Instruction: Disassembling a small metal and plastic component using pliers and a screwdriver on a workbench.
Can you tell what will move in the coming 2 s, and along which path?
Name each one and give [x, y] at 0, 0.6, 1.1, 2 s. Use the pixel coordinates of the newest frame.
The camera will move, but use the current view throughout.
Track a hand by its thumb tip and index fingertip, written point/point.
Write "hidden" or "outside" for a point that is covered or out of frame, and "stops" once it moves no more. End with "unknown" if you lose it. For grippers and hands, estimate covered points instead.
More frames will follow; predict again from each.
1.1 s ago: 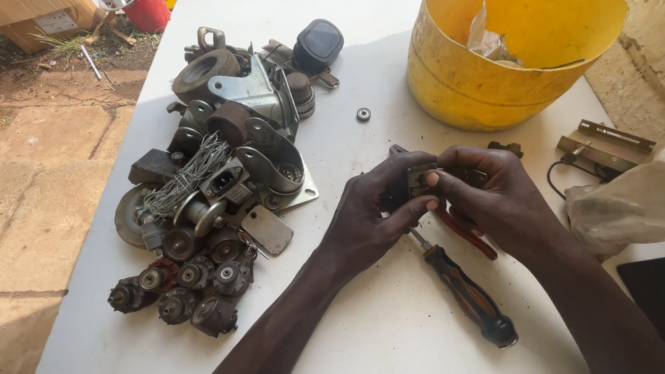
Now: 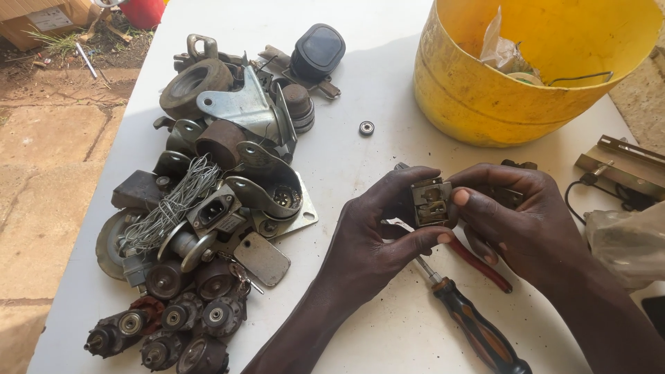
right hand: [454, 194]/[442, 196] [449, 209]/[452, 195] [443, 209]/[442, 189] [443, 211]/[447, 199]

